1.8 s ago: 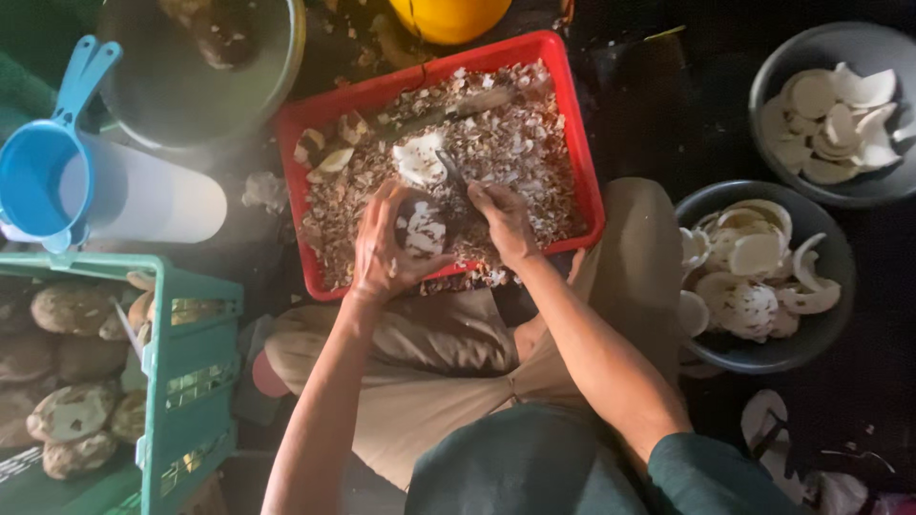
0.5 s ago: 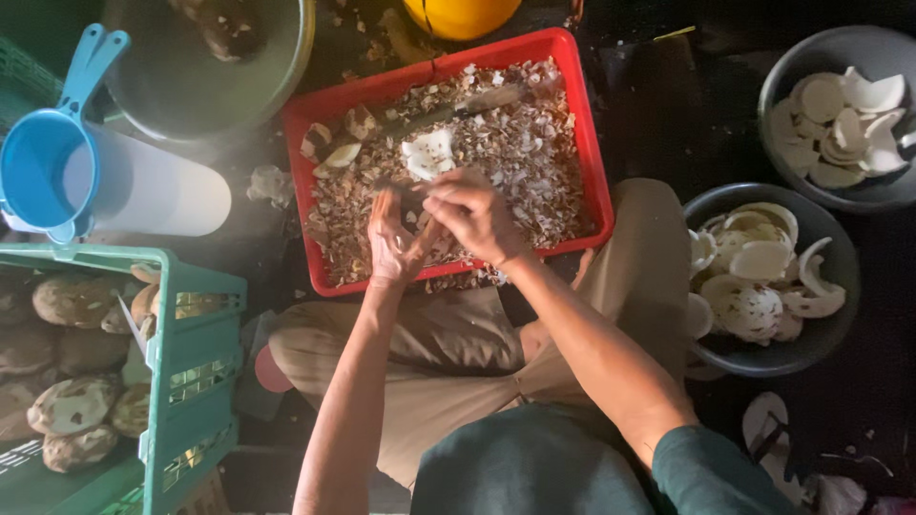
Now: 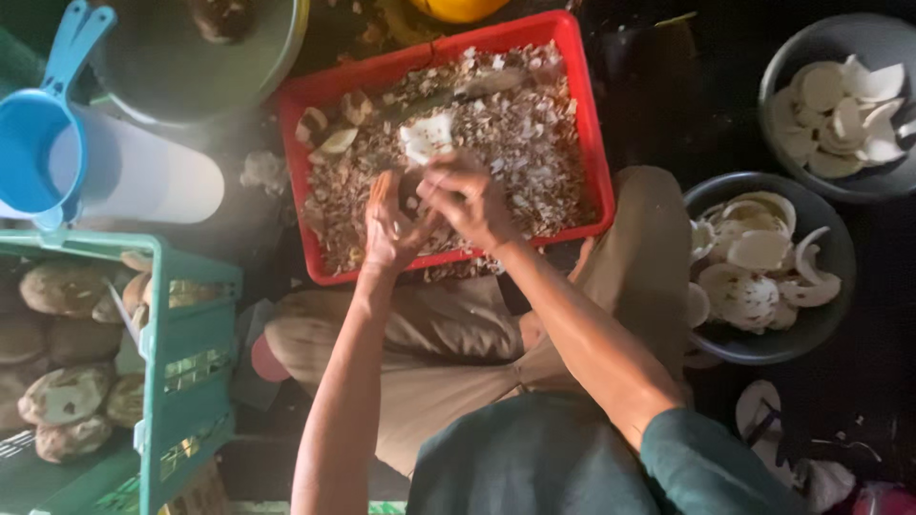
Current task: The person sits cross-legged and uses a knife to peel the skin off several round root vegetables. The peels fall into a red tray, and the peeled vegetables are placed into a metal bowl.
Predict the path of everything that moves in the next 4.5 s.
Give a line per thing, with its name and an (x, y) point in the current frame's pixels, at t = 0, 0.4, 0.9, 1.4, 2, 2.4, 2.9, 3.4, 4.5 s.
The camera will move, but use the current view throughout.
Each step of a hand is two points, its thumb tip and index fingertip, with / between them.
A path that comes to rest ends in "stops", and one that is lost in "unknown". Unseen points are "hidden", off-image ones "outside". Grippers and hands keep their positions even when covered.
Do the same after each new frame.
black peeler knife: (417, 173) (413, 167) (405, 182) (368, 190) (403, 163) (421, 162) (439, 161) hidden (412, 171)
left hand: (443, 210)/(405, 174) (439, 212)/(419, 178) (441, 214)/(412, 186) (439, 212)/(412, 179) (439, 211)/(406, 175) (442, 218)/(403, 179) (441, 244)/(401, 169) (430, 205)/(388, 163) (439, 218)/(387, 175)
right hand: (423, 190)/(419, 180) (443, 180)/(439, 169) (424, 191)/(422, 187) (398, 184)/(396, 179) (412, 182)/(411, 180) (417, 185)/(413, 184) (463, 182)/(458, 172) (404, 190)/(406, 192) (427, 188)/(423, 185)

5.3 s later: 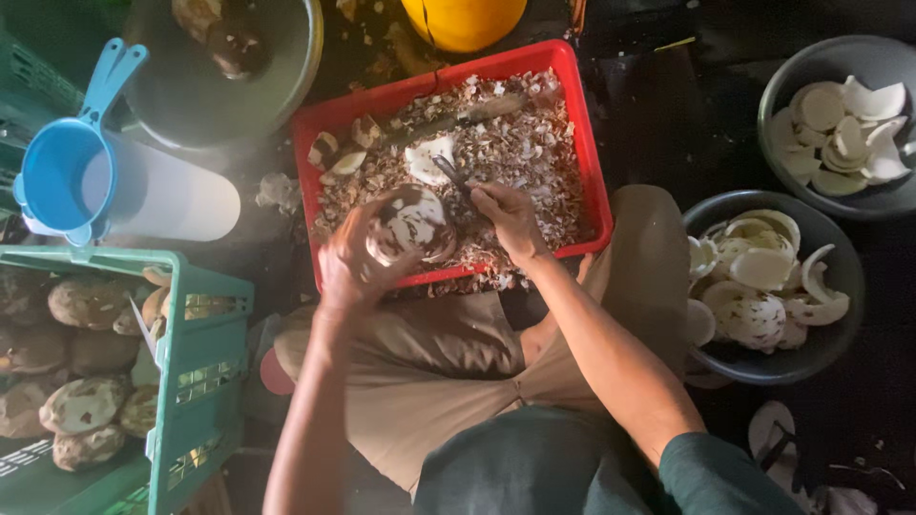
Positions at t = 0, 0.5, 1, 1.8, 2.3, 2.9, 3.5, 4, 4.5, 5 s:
black peeler knife: (452, 175) (448, 197) (448, 196) (425, 191) (411, 188) (407, 190) hidden hidden (417, 178) (444, 174)
large speckled coconut piece: (409, 226) (413, 226) (420, 217) (421, 216) (415, 219) (428, 213) (419, 215) (413, 224) (422, 213) (430, 224)
left hand: (419, 254)/(386, 202) (442, 254)/(359, 190) (454, 223)/(396, 185) (456, 225)/(403, 191) (451, 232)/(402, 191) (456, 225)/(414, 189) (459, 226)/(404, 181) (446, 229)/(403, 190) (453, 225)/(384, 186) (453, 229)/(412, 192)
right hand: (475, 198)/(467, 190) (451, 214)/(451, 199) (468, 196)/(466, 199) (413, 204)/(415, 195) (434, 192)/(434, 190) (426, 207)/(428, 195) (435, 185)/(435, 182) (417, 208)/(415, 200) (445, 182)/(445, 186) (466, 193)/(465, 193)

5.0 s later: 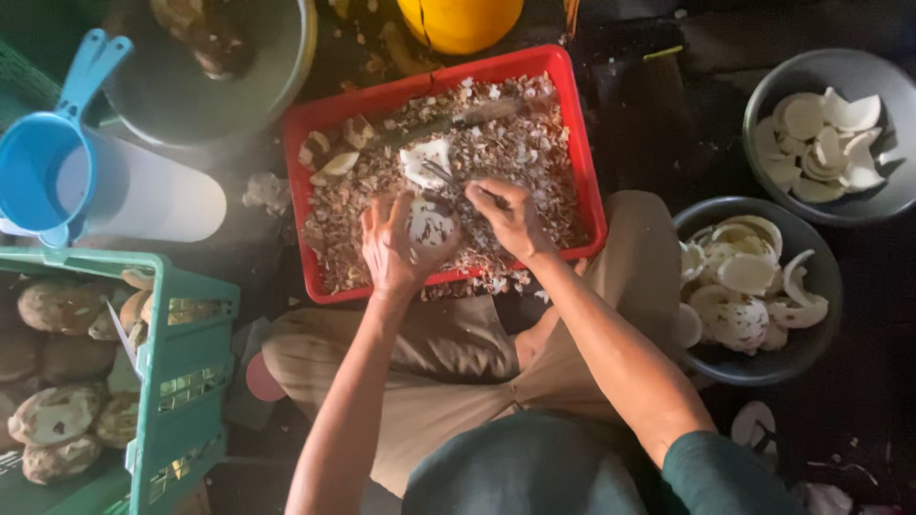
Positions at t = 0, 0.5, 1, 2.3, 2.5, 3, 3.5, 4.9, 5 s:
black peeler knife: (444, 176) (425, 190) (409, 197) (435, 192) (424, 194) (396, 192) hidden (433, 198) (456, 207)
left hand: (452, 231)/(412, 194) (455, 237)/(411, 194) (444, 225)/(419, 200) (442, 256)/(400, 191) (447, 240)/(390, 192) (444, 236)/(398, 200) (445, 238)/(394, 193) (453, 236)/(396, 195) (456, 236)/(395, 192)
right hand: (465, 195)/(464, 195) (431, 199)/(429, 195) (434, 209)/(430, 199) (458, 207)/(454, 198) (444, 209)/(440, 205) (413, 203)/(412, 194) (419, 202)/(422, 194) (463, 206)/(456, 200) (465, 206)/(459, 203)

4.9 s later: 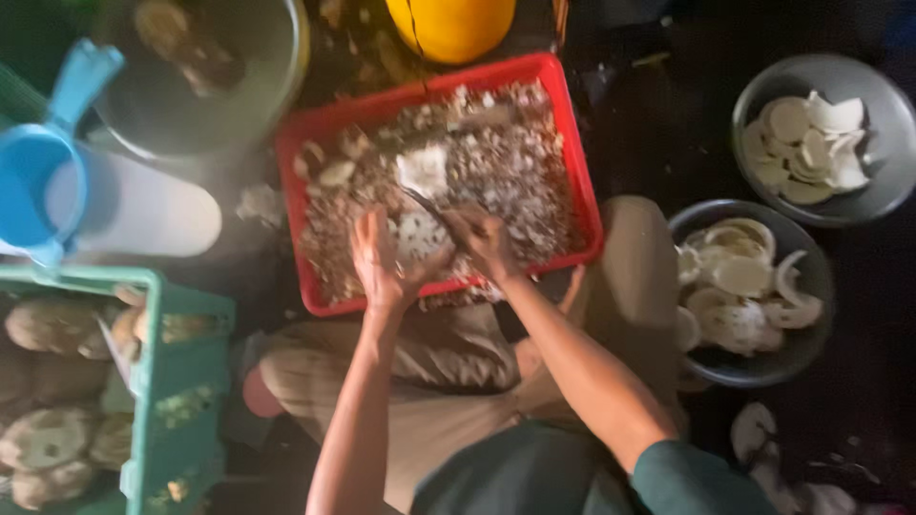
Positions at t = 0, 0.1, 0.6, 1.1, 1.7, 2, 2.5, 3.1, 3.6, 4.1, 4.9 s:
black peeler knife: (426, 205) (450, 214) hidden hidden (423, 178) (416, 182) (457, 173) (464, 194) (500, 200) (486, 198) (472, 183)
large speckled coconut piece: (419, 236) (420, 237) (417, 229) (420, 230) (427, 223) (420, 225) (417, 233) (403, 229) (398, 227) (403, 237) (419, 233)
left hand: (448, 244)/(389, 204) (451, 244)/(388, 201) (446, 243)/(407, 199) (448, 240)/(410, 195) (447, 237)/(412, 194) (445, 233)/(408, 190) (443, 273)/(396, 189) (424, 251)/(377, 208) (421, 253)/(371, 198) (422, 261)/(376, 201) (447, 252)/(401, 191)
right hand: (457, 212)/(450, 205) (459, 212)/(453, 208) (441, 219)/(439, 213) (434, 203)/(426, 197) (436, 204)/(434, 200) (433, 205)/(430, 197) (471, 187)/(468, 185) (471, 219)/(467, 200) (435, 241)/(424, 216) (494, 215)/(491, 190) (486, 193)/(477, 191)

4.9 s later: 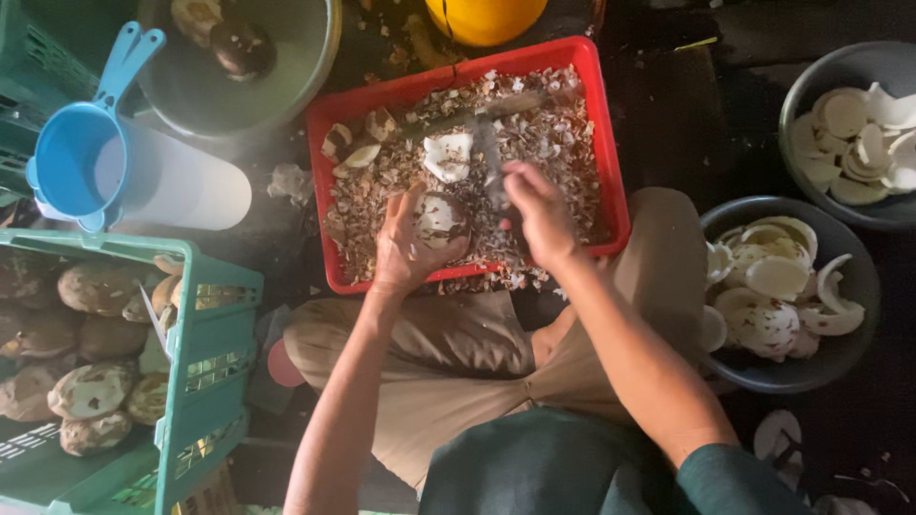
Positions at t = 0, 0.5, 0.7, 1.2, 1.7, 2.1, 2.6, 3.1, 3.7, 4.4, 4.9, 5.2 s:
black peeler knife: (492, 172) (428, 180) (427, 185) (420, 182) (452, 178) (435, 183) (408, 191) (431, 175) (462, 153) (509, 209) stops
large speckled coconut piece: (437, 220) (433, 212) (434, 212) (437, 210) (438, 216) (427, 219) (431, 217) (439, 218) (420, 208) (427, 177) (414, 193) (421, 171)
left hand: (464, 241)/(421, 178) (459, 227)/(422, 183) (458, 219)/(423, 185) (455, 230)/(419, 194) (458, 250)/(418, 167) (459, 237)/(429, 209) (464, 236)/(428, 196) (463, 235)/(426, 203) (445, 248)/(373, 160) (411, 210)/(404, 198) (375, 215)/(394, 213) (367, 138)/(398, 172)
right hand: (507, 182)/(498, 181) (445, 202)/(443, 201) (447, 208)/(444, 201) (436, 205)/(431, 192) (473, 190)/(470, 190) (436, 212)/(434, 202) (436, 207)/(433, 197) (425, 201)/(425, 193) (468, 197)/(458, 170) (427, 190)/(428, 170) (450, 192)/(441, 173) (411, 170)/(405, 145)

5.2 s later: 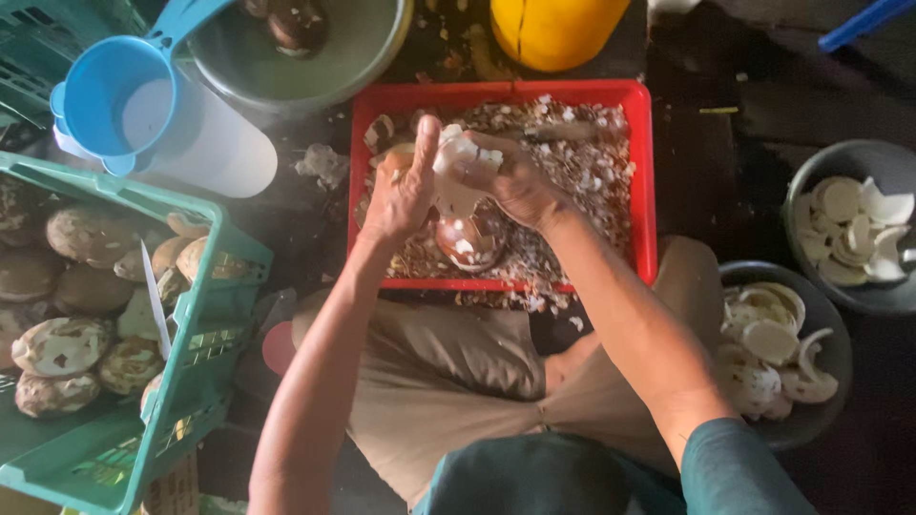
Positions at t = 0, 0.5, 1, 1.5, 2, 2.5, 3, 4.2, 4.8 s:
black peeler knife: (571, 208) (571, 208) (571, 208) (571, 208) (571, 208) (571, 208) (571, 208) (517, 154) (508, 153)
large speckled coconut piece: (458, 172) (424, 47) (407, 66) (575, 52) (749, 254) (794, 294) (764, 304) stops
small white coconut piece with brown skin: (491, 153) (491, 153) (491, 153) (491, 153) (433, 170) (450, 140) (488, 172) (458, 190) (460, 191)
left hand: (425, 127)/(438, 167) (447, 247)/(441, 250) (470, 232)/(455, 220) (473, 244)/(503, 201) (414, 194)/(431, 170) (438, 145)/(452, 150) (459, 182)/(469, 187) (489, 228)/(455, 160) (488, 226)/(457, 162)
right hand: (459, 165)/(453, 143) (410, 57)/(422, 42) (411, 62)/(413, 57) (580, 84)/(582, 65) (740, 260)/(747, 271) (804, 314)/(799, 316) (822, 306)/(864, 301) (546, 209)/(555, 184) (542, 189)/(546, 170)

